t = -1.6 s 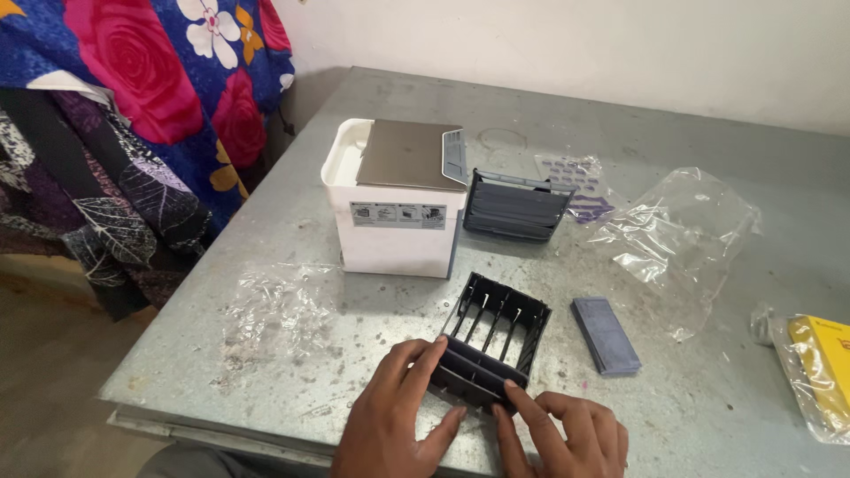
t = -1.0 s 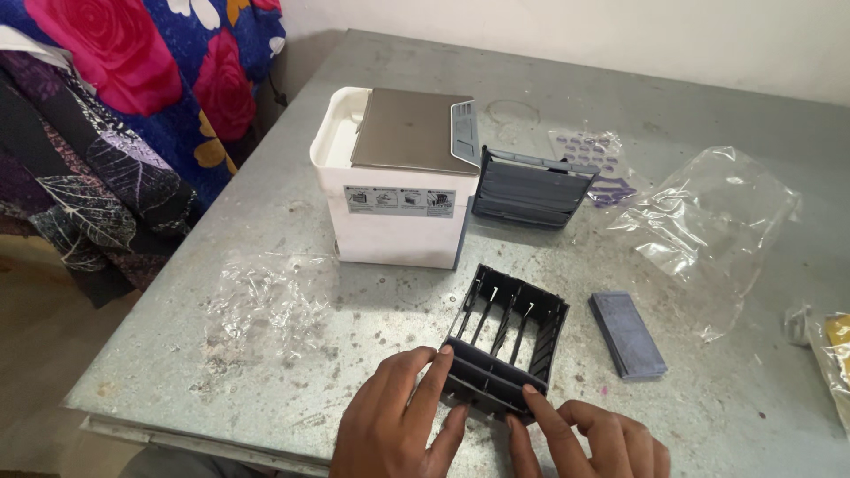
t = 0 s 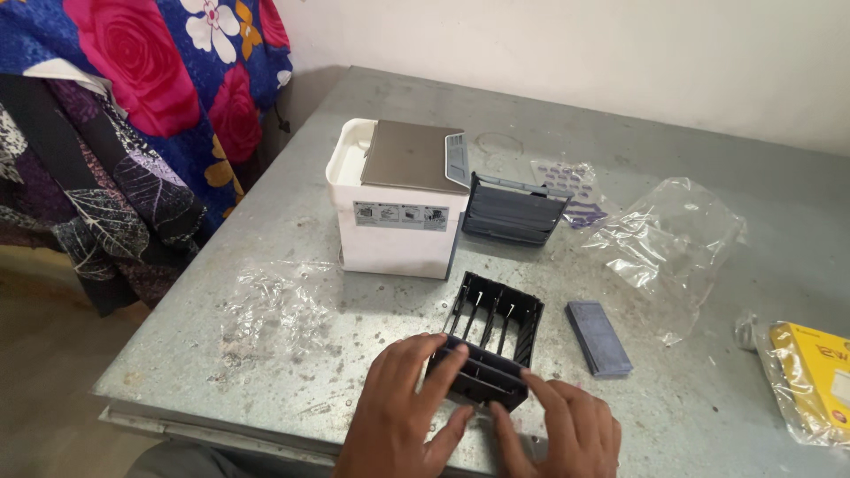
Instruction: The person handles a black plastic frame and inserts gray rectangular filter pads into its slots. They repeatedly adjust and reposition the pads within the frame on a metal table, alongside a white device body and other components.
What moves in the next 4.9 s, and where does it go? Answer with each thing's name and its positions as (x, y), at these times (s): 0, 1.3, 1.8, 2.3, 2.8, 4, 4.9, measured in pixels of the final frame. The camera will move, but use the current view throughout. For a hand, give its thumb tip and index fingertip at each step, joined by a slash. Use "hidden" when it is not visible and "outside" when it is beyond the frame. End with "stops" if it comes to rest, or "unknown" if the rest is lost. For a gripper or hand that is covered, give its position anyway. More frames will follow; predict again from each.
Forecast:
black plastic slotted frame: (489, 340) (487, 344) (462, 336) (464, 332) (461, 355) (470, 358) (473, 358)
left hand: (467, 415)/(457, 347) (471, 395)/(414, 312) (486, 401)/(419, 312) (490, 390)/(407, 297) (431, 422)/(411, 294) (439, 430)/(439, 327) (441, 428)/(437, 319)
right hand: (500, 408)/(530, 373) (492, 412)/(524, 361) (481, 430)/(514, 367) (519, 413)/(525, 358) (435, 406)/(464, 346) (436, 402)/(454, 356) (437, 412)/(462, 385)

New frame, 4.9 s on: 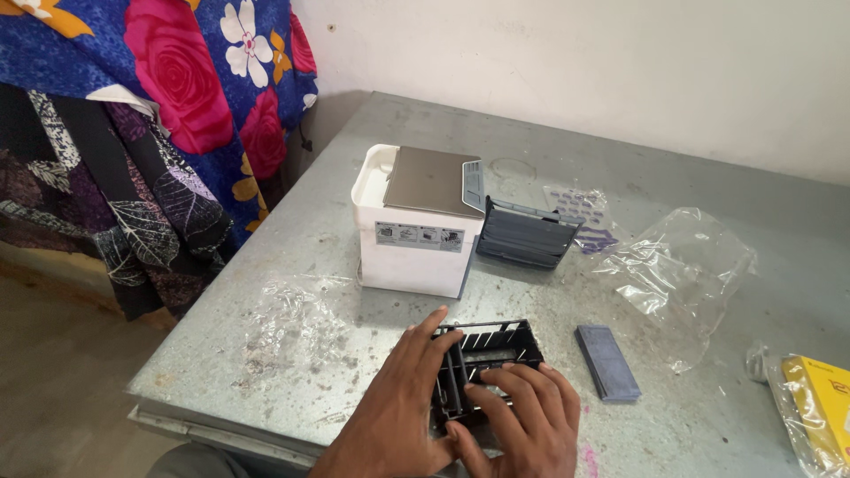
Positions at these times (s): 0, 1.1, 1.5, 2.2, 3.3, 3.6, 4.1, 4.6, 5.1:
black plastic slotted frame: (486, 369) (486, 368) (487, 369) (472, 371) (469, 373) (468, 372) (465, 369) (469, 376) (471, 378)
left hand: (453, 436)/(453, 331) (458, 439)/(455, 336) (476, 428)/(450, 311) (429, 397)/(424, 305) (418, 394)/(424, 306) (420, 394)/(423, 305) (418, 343)/(405, 298) (434, 351)/(433, 323) (435, 353)/(436, 328)
right hand: (449, 420)/(474, 396) (449, 424)/(474, 397) (481, 398)/(504, 367) (535, 374)/(534, 358) (526, 378)/(519, 363) (524, 377)/(518, 364) (507, 408)/(505, 397) (520, 385)/(511, 374) (521, 378)/(523, 354)

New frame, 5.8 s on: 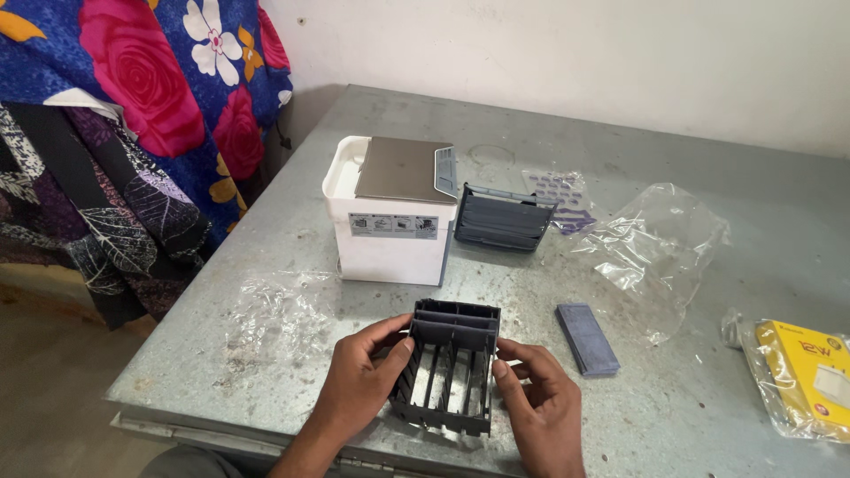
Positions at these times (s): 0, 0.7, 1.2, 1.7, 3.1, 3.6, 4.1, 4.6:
black plastic slotted frame: (449, 366) (443, 369) (428, 366) (431, 369) (461, 357) (461, 358) (463, 350) (461, 350)
left hand: (409, 345)/(411, 320) (416, 350)/(415, 321) (413, 350)/(412, 323) (412, 353)/(414, 310) (413, 353)/(409, 298) (420, 351)/(414, 297) (422, 353)/(416, 299) (423, 350)/(414, 292)
right hand: (496, 363)/(494, 343) (453, 384)/(456, 348) (435, 383)/(421, 323) (431, 373)/(448, 325) (490, 380)/(524, 318) (488, 375)/(519, 318) stops

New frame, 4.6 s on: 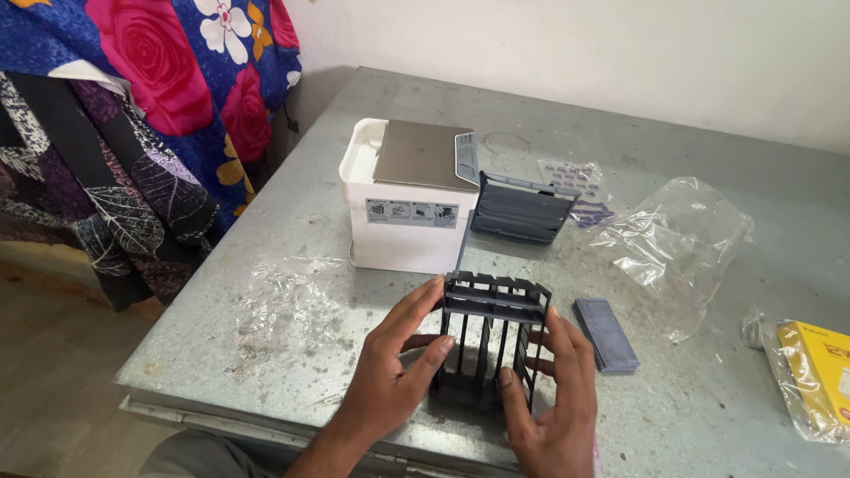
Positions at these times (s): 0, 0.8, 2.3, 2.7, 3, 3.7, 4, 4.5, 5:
left hand: (451, 341)/(442, 281) (452, 333)/(442, 294) (433, 337)/(438, 315) (507, 420)/(502, 406) (656, 467)/(662, 430) (598, 412)/(599, 338) (599, 410)/(595, 332) (595, 409)/(590, 333) (594, 393)/(592, 328)
right hand: (510, 370)/(553, 310) (497, 366)/(530, 310) (562, 351)/(568, 333) (613, 359)/(628, 347) (599, 364)/(621, 353) (599, 363)/(620, 346) (604, 360)/(622, 350) (598, 365)/(620, 350) (609, 363)/(622, 348)

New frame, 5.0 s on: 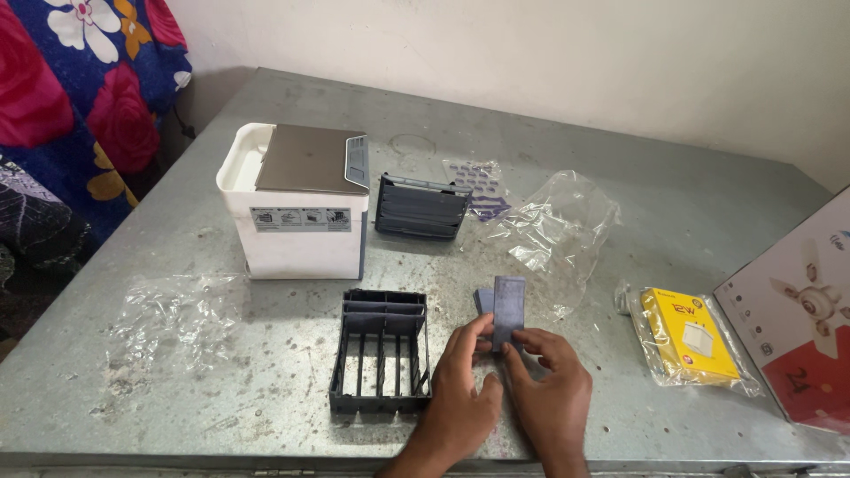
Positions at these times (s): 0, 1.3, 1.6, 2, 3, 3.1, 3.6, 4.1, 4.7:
gray rectangular filter pad: (509, 312) (506, 348) (504, 335) (516, 330) (387, 303) stops
left hand: (492, 379)/(489, 317) (486, 344)/(493, 341) (487, 346)/(493, 338) (520, 415)/(487, 336) (337, 300)/(346, 297) (336, 304)/(345, 304) (338, 301)/(343, 300) stops
right hand: (507, 348)/(518, 332) (515, 354)/(514, 346) (523, 355)/(519, 352) (535, 348)/(544, 318) (425, 309)/(429, 286) (425, 311)/(431, 288) (418, 313)/(425, 282) stops

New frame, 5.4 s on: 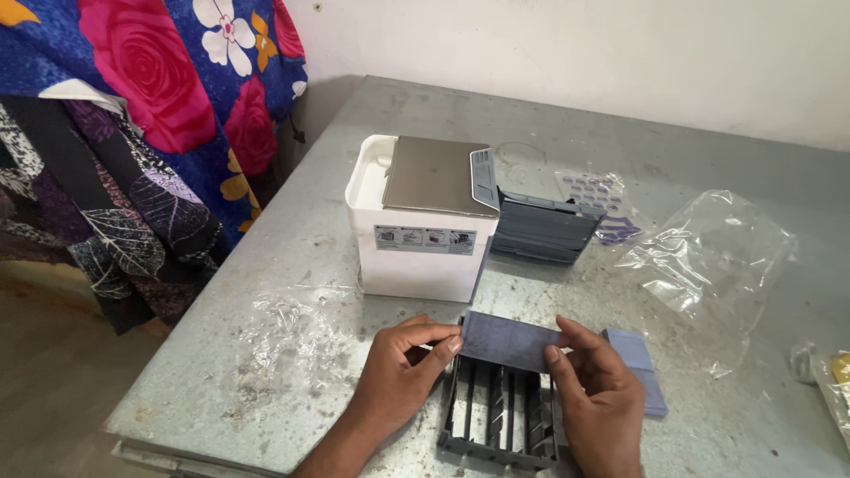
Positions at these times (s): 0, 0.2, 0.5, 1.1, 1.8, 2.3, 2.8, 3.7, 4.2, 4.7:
gray rectangular filter pad: (510, 343) (511, 342) (515, 348) (512, 347) (513, 335) (515, 341) (557, 319) (513, 340) (462, 275) (482, 302)
left hand: (458, 346)/(465, 339) (462, 347)/(467, 340) (460, 351)/(469, 335) (461, 350)/(469, 342) (460, 346)/(467, 333) (464, 337)/(467, 325) (453, 324)/(461, 312) (464, 336)/(463, 345) (415, 295)/(423, 308) (434, 311)/(433, 325)
right hand: (550, 354)/(559, 322) (553, 352)/(563, 322) (561, 361)/(568, 352) (555, 362)/(560, 342) (558, 355)/(569, 325) (559, 364)/(565, 344) (596, 350)/(601, 334) (559, 365)/(563, 351) (620, 369)/(606, 358) (608, 368)/(595, 356)

